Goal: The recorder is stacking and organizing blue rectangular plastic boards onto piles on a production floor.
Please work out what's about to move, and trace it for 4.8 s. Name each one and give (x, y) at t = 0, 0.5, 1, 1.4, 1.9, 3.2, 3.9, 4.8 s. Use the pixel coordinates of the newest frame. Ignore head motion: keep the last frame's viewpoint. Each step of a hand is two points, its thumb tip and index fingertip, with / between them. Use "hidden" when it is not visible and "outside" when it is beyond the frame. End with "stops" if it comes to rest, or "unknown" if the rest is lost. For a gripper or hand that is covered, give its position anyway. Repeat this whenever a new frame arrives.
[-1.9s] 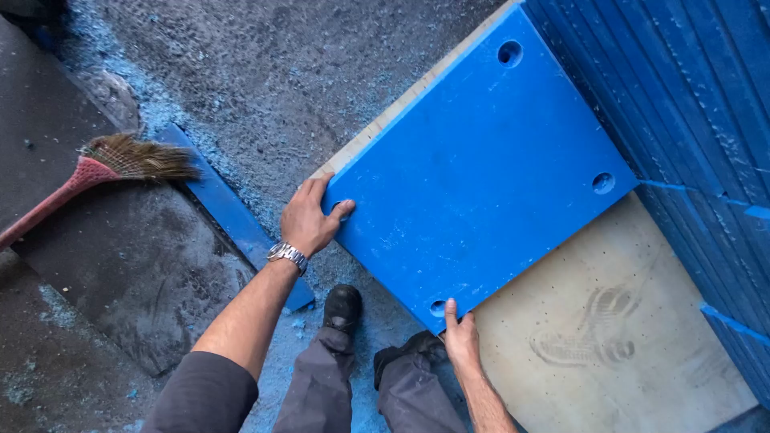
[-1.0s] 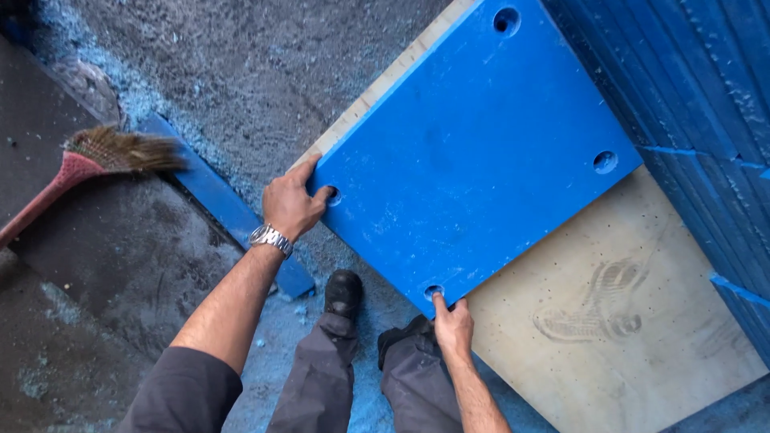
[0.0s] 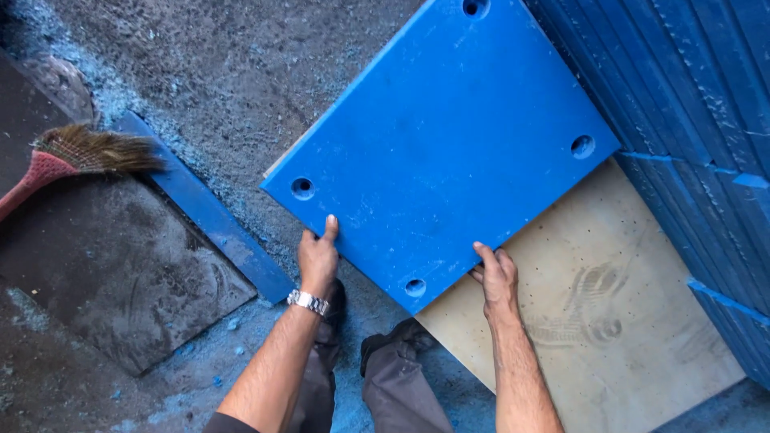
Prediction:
blue plastic board with four holes: (440, 135) (447, 141) (440, 134) (448, 138) (451, 139) (447, 139) (428, 149) (428, 149)
left hand: (332, 219)/(328, 229) (333, 110)/(309, 91) (387, 78)/(360, 60) (391, 79)/(367, 62) (336, 137)/(309, 123) (300, 193)/(298, 190) (337, 345)/(331, 347) outside
right hand: (478, 245)/(475, 246) (445, 265)/(449, 271) (416, 282)/(422, 286) (421, 284)/(428, 288) (491, 231)/(498, 228) (448, 272)/(453, 265) (437, 371)/(429, 367) outside

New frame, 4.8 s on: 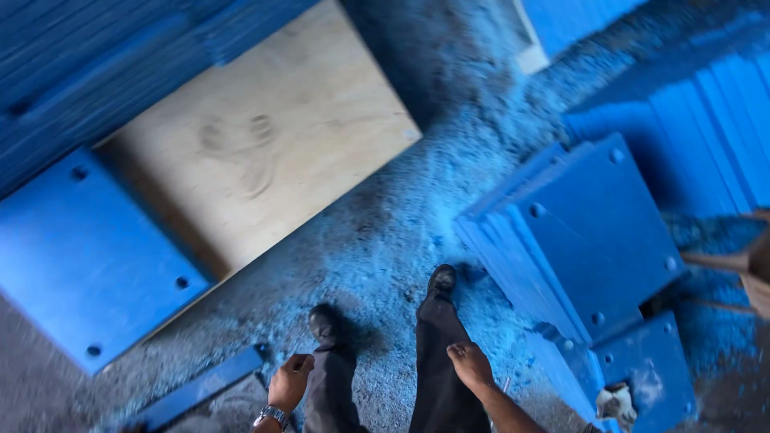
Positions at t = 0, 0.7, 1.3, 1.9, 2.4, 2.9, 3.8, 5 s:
blue plastic board with four holes: (602, 235) (623, 223) (625, 231) (567, 267) (520, 263) (237, 319) (109, 315) (104, 252)
left hand: (311, 356)/(309, 358) (544, 207)/(528, 188) (527, 230)/(502, 214) (454, 252)/(450, 244) (429, 260)/(415, 280) (206, 375)/(230, 380) (216, 378)/(219, 361) (57, 377)/(60, 388)
right hand: (449, 349)/(452, 350) (614, 327)/(595, 328) (631, 319)/(609, 320) (613, 327)/(591, 328) unknown

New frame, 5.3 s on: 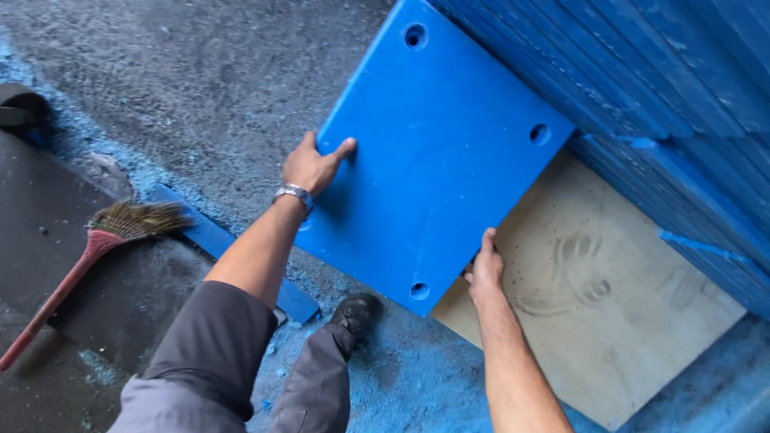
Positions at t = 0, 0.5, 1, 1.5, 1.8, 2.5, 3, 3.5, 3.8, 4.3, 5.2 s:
blue plastic board with four holes: (423, 156) (427, 160) (430, 156) (429, 158) (435, 173) (457, 205) stops
left hand: (354, 147)/(322, 145) (354, 144)/(324, 152) (356, 145)/(321, 147) (315, 181)/(299, 184) (307, 190)/(290, 194) outside outside outside outside outside outside
right hand: (492, 233)/(480, 241) (478, 235)/(471, 239) (481, 233)/(472, 240) (450, 265)/(451, 268) (447, 280)/(439, 275) outside outside outside outside outside outside

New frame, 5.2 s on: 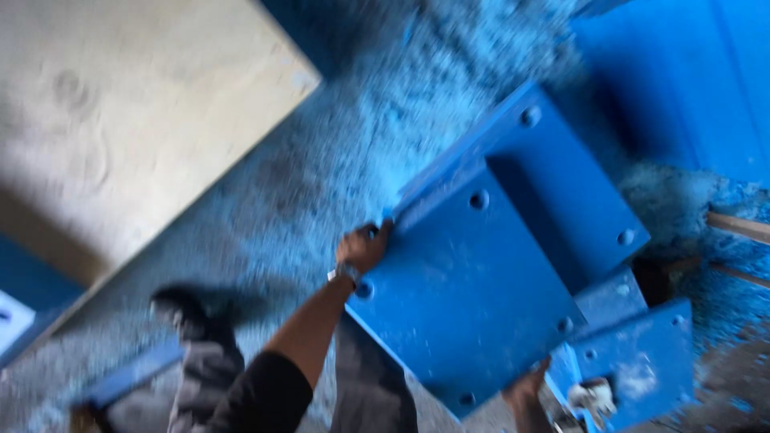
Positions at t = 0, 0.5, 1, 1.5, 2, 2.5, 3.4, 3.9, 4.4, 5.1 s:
bunch of blue plastic boards: (463, 289) (441, 203) outside outside outside outside outside outside outside outside
left hand: (389, 232)/(378, 240) (326, 234)/(331, 246) outside/(75, 411) (83, 408)/(82, 390) (72, 379)/(80, 356) (40, 354)/(47, 335) outside outside outside (326, 219)/(326, 214)

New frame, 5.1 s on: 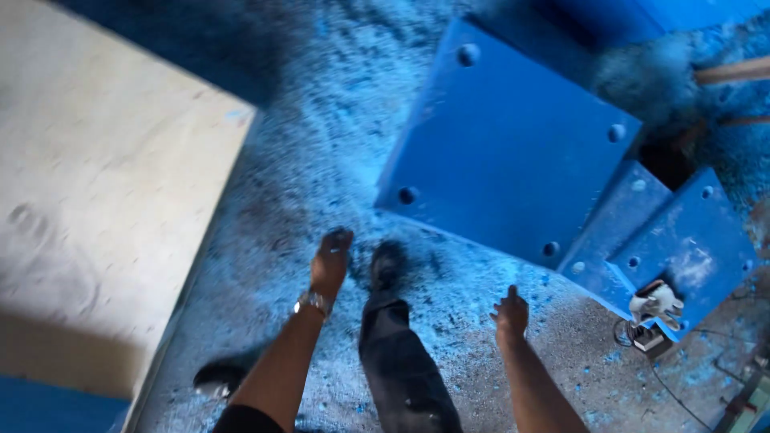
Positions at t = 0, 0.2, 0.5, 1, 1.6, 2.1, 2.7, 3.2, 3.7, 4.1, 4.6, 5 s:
bunch of blue plastic boards: (508, 150) (508, 150) (528, 135) (536, 146) (493, 197) (454, 260) outside outside outside outside outside outside
left hand: (346, 239)/(344, 234) (365, 173)/(363, 182) (415, 157)/(379, 159) (415, 169)/(385, 168) (367, 206)/(383, 188) (353, 251)/(355, 221) outside outside outside outside outside outside
right hand: (511, 288)/(503, 295) (561, 263)/(546, 275) (559, 228)/(560, 250) (560, 237)/(565, 253) (572, 256)/(549, 256) (553, 275)/(538, 272) (217, 304)/(252, 300) outside outside outside/(69, 400) outside/(48, 400) outside/(60, 404)

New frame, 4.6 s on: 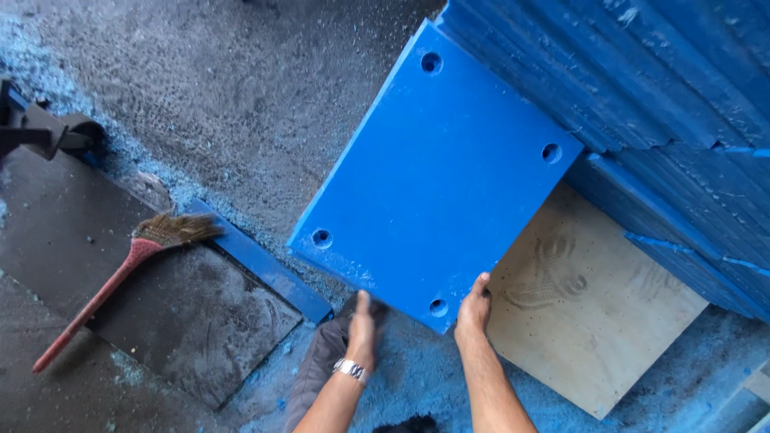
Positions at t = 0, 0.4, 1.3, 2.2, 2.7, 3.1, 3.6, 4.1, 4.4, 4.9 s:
bunch of blue plastic boards: (436, 178) (440, 178) (444, 176) (445, 182) (447, 177) (435, 174) (377, 155) (377, 155) hidden hidden
left hand: (363, 293)/(374, 298) (354, 180)/(327, 165) (359, 169)/(336, 153) (364, 168)/(340, 149) (363, 167)/(337, 147) (359, 187)/(329, 157) (403, 270)/(403, 264) (420, 428)/(411, 425) outside outside
right hand: (486, 274)/(478, 284) (466, 281)/(471, 287) (453, 277)/(464, 285) (451, 277)/(462, 284) (455, 264)/(473, 272) (461, 284)/(473, 284) (390, 432)/outside outside outside outside

